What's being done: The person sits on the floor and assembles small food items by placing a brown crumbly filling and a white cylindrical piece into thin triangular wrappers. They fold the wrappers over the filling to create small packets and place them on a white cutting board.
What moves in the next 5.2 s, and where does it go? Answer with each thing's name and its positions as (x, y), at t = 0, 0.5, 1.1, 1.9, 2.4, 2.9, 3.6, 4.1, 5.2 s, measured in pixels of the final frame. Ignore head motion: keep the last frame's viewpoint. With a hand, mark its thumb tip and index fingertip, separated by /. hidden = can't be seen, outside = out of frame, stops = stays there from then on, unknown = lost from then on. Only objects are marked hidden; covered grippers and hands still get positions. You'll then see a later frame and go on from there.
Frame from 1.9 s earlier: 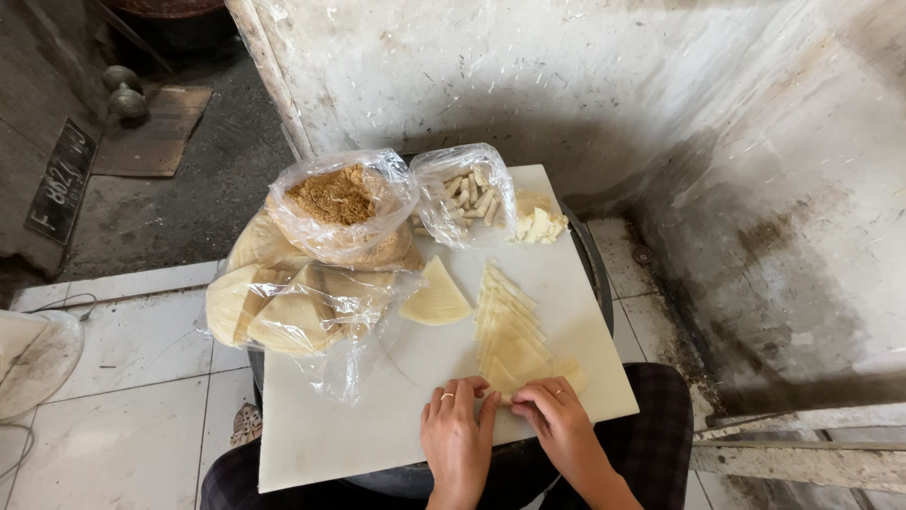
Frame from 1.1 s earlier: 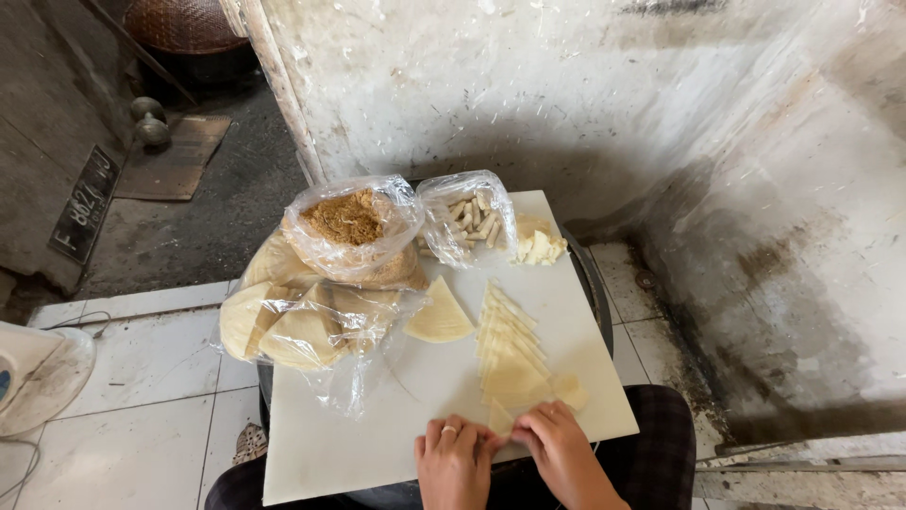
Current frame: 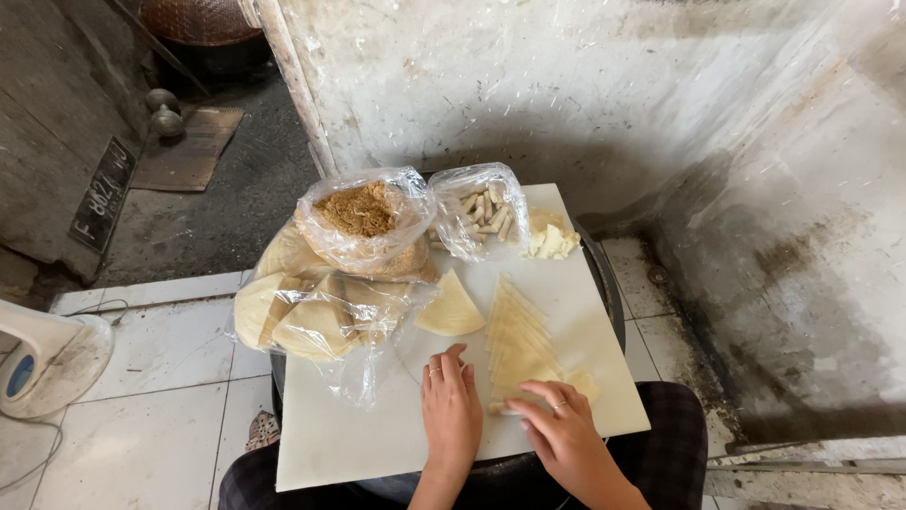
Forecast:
small pale scoop piece: (582, 385) (582, 385) (582, 385) (582, 385) (582, 385) (582, 385) (538, 310) (381, 198) (464, 356)
thin triangular wrapper: (501, 408) (481, 220) hidden hidden hidden hidden hidden hidden hidden
thin triangular wrapper: hidden (520, 367) (516, 362) (498, 362) (471, 404) stops
left hand: (469, 365)/(461, 345) (497, 384)/(478, 371) (488, 374)/(484, 369) (432, 372)/(435, 363) (460, 413)/(442, 410) (453, 412)/(438, 405) (442, 409)/(426, 394) (445, 406)/(433, 392) (438, 417)/(426, 394)
right hand: (528, 421)/(510, 393) (509, 262)/(511, 246) (518, 398)/(517, 389) (516, 392)/(510, 383) (488, 327)/(483, 317) (465, 274)/(470, 268) (550, 307)/(548, 303) (389, 185)/(387, 181) (472, 342)/(468, 341)

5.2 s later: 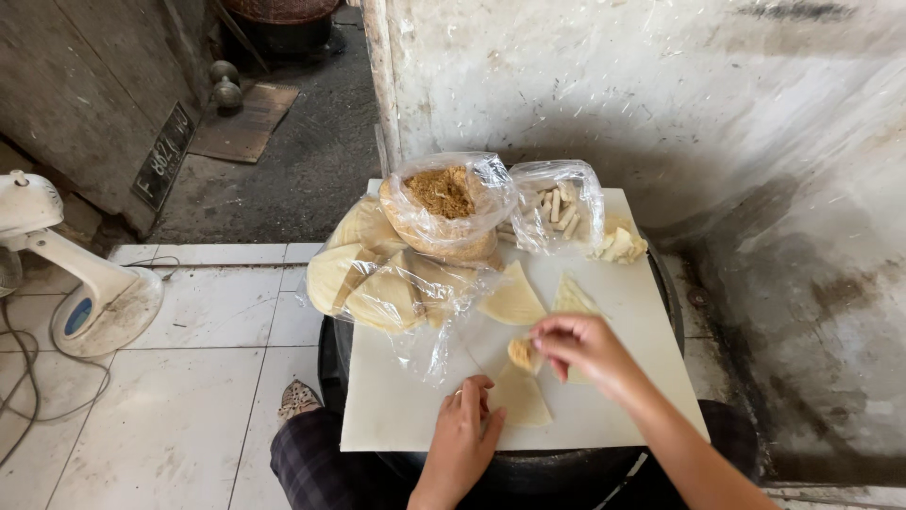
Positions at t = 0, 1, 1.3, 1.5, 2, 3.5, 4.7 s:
small pale scoop piece: (525, 353) (488, 230) (445, 189) (452, 193) stops
left hand: (499, 410)/(489, 385) (484, 408)/(478, 389) (486, 419)/(483, 395) (486, 416)/(481, 396) (483, 420)/(481, 395) (484, 418)/(479, 403) (499, 411)/(495, 410)
right hand: (537, 340)/(531, 339) (507, 227)/(503, 215) (462, 196)/(455, 165) (483, 312)/(475, 290) (504, 434)/(491, 391) (519, 429)/(516, 383) (522, 422)/(530, 406)

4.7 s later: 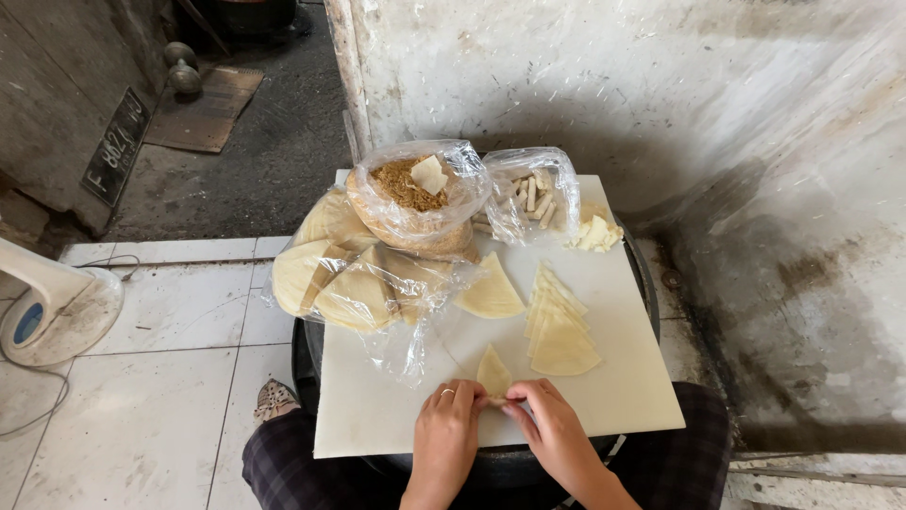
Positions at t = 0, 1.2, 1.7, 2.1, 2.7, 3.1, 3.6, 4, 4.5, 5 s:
thin triangular wrapper: (493, 382) (490, 378) (490, 374) (492, 377) (492, 361) (490, 359) hidden hidden hidden hidden
thin triangular wrapper: hidden hidden hidden hidden hidden hidden (558, 343) (554, 332) (591, 301) (507, 332)
left hand: (481, 399)/(476, 398) (482, 384)/(467, 390) (481, 389)/(476, 385) (481, 383)/(466, 373) (459, 311)/(454, 280) (463, 317)/(459, 298) (515, 351)/(523, 340) (526, 361)/(524, 356) (533, 363)/(521, 363) (457, 338)/(453, 344)
right hand: (505, 409)/(512, 392) (503, 388)/(514, 383) (507, 391)/(504, 383) (531, 417)/(505, 388) (521, 368)/(493, 333) (511, 364)/(495, 338) (539, 263)/(538, 258) (550, 381)/(547, 370) (619, 286)/(610, 285) (528, 353)/(522, 338)

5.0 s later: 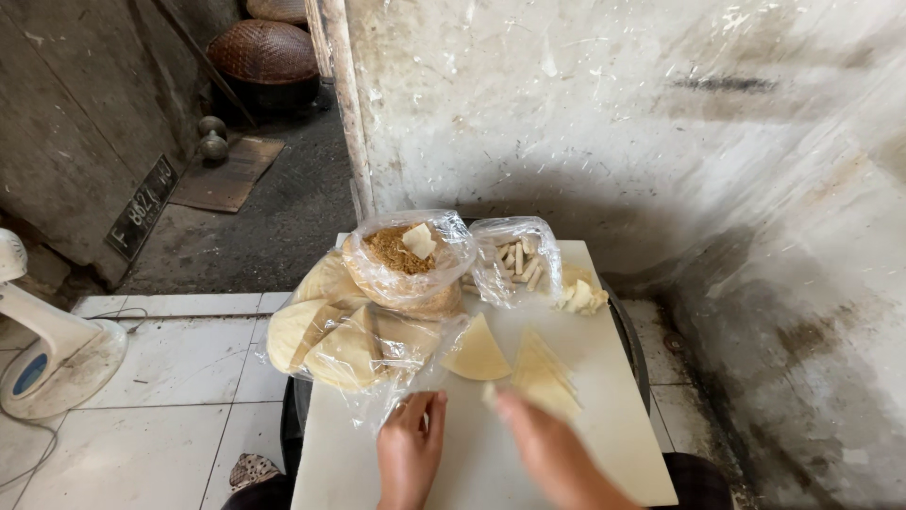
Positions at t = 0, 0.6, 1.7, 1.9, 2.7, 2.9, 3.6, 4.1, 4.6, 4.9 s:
small pale scoop piece: (419, 241) (423, 236) (433, 240) (430, 243) (498, 414) (503, 428) (546, 399) stops
thin triangular wrapper: (493, 395) (489, 431) (489, 431) (489, 431) (489, 431) (489, 431) (489, 431) (487, 434) (484, 430) (484, 426)
left hand: (444, 399)/(440, 404) (476, 440)/(456, 435) (482, 443)/(464, 436) (480, 443)/(464, 439) (468, 449)/(456, 442) (468, 447)/(457, 446) (467, 451)/(457, 439) (466, 460)/(455, 446) (469, 478)/(467, 456) (470, 455)/(464, 452)
right hand: (515, 417)/(509, 401) (437, 235)/(444, 227) (434, 233)/(439, 235) (438, 231)/(441, 233) (502, 397)/(506, 398) (509, 415)/(505, 407) (553, 389)/(553, 384) (519, 449)/(531, 442) (495, 467)/(509, 435) (493, 473)/(503, 428)

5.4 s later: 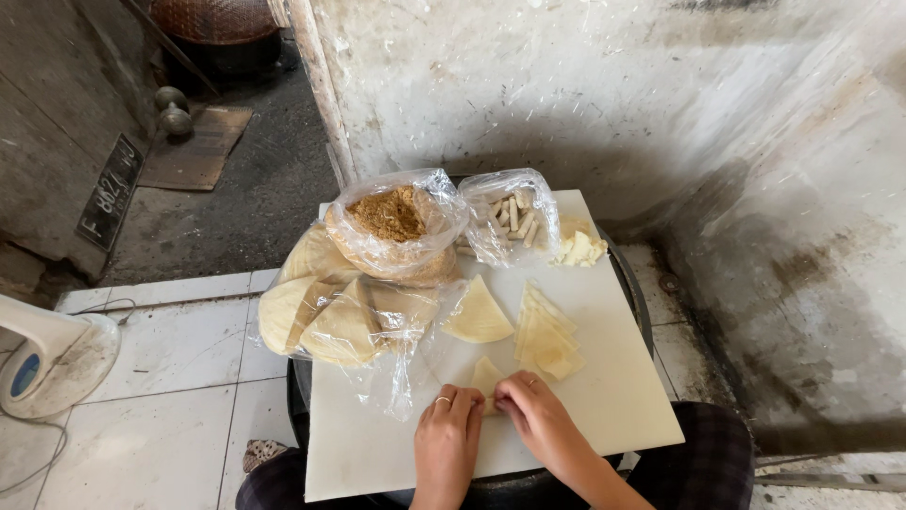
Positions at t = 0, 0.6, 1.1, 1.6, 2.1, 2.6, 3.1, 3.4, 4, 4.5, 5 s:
small pale scoop piece: (551, 360) (551, 360) (551, 360) (551, 360) (551, 360) (551, 360) (551, 360) (557, 356) (570, 350) (580, 345) (587, 346)
thin triangular wrapper: (487, 387) (488, 388) (490, 397) (489, 391) (499, 402) (492, 372) (539, 220) (519, 231) hidden hidden hidden
thin triangular wrapper: hidden hidden hidden hidden hidden hidden hidden (537, 342) (545, 345) (544, 346) (502, 387)
left hand: (478, 406)/(475, 403) (485, 402)/(474, 405) (482, 405)/(474, 409) (483, 406)/(476, 404) (484, 403)/(460, 386) (471, 400)/(451, 386) (479, 406)/(469, 398) (494, 411)/(488, 394) (522, 373)/(525, 368) (505, 373)/(508, 369) (456, 396)/(455, 392)
right hand: (504, 404)/(501, 394) (507, 399)/(510, 393) (501, 407)/(504, 401) (502, 408)/(500, 395) (531, 437)/(509, 409) (525, 396)/(499, 360) (542, 268)/(548, 257) (540, 357)/(539, 344) (569, 351)/(562, 334) (586, 341)/(586, 344) (590, 347)/(593, 346)

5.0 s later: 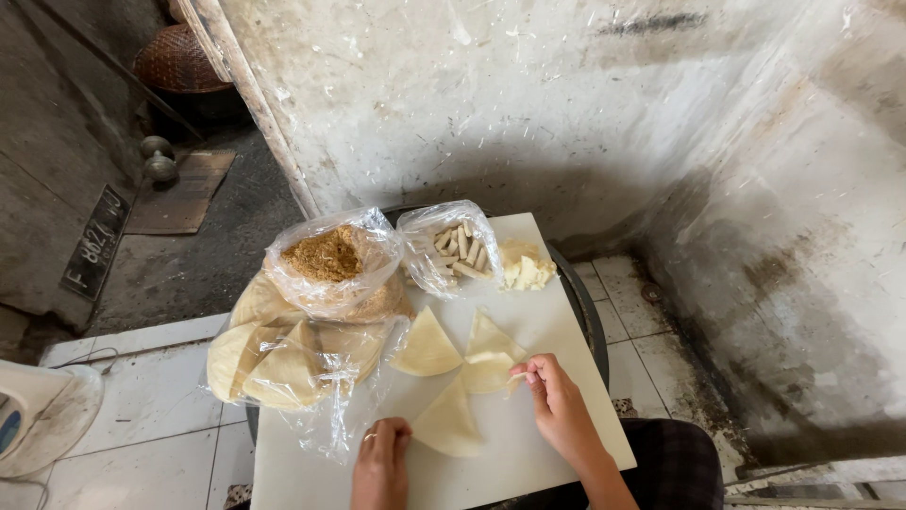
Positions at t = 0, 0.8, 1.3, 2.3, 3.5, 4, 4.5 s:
small pale scoop piece: (518, 377) (496, 354) (329, 236) (382, 309) (464, 393) stops
thin triangular wrapper: (447, 422) (443, 435) (439, 423) (421, 424) (411, 445) (408, 441) (404, 437)
left hand: (403, 434)/(402, 430) (423, 443)/(410, 433) (418, 429)/(410, 431) (402, 435)/(383, 419) (406, 496)/(379, 448) (400, 490)/(384, 456) (388, 462)/(384, 445)
right hand: (531, 375)/(533, 374) (510, 344)/(502, 337) (347, 224)/(338, 217) (408, 300)/(400, 296) (480, 394)/(480, 367) (428, 459)/(432, 443) (422, 477)/(419, 443)

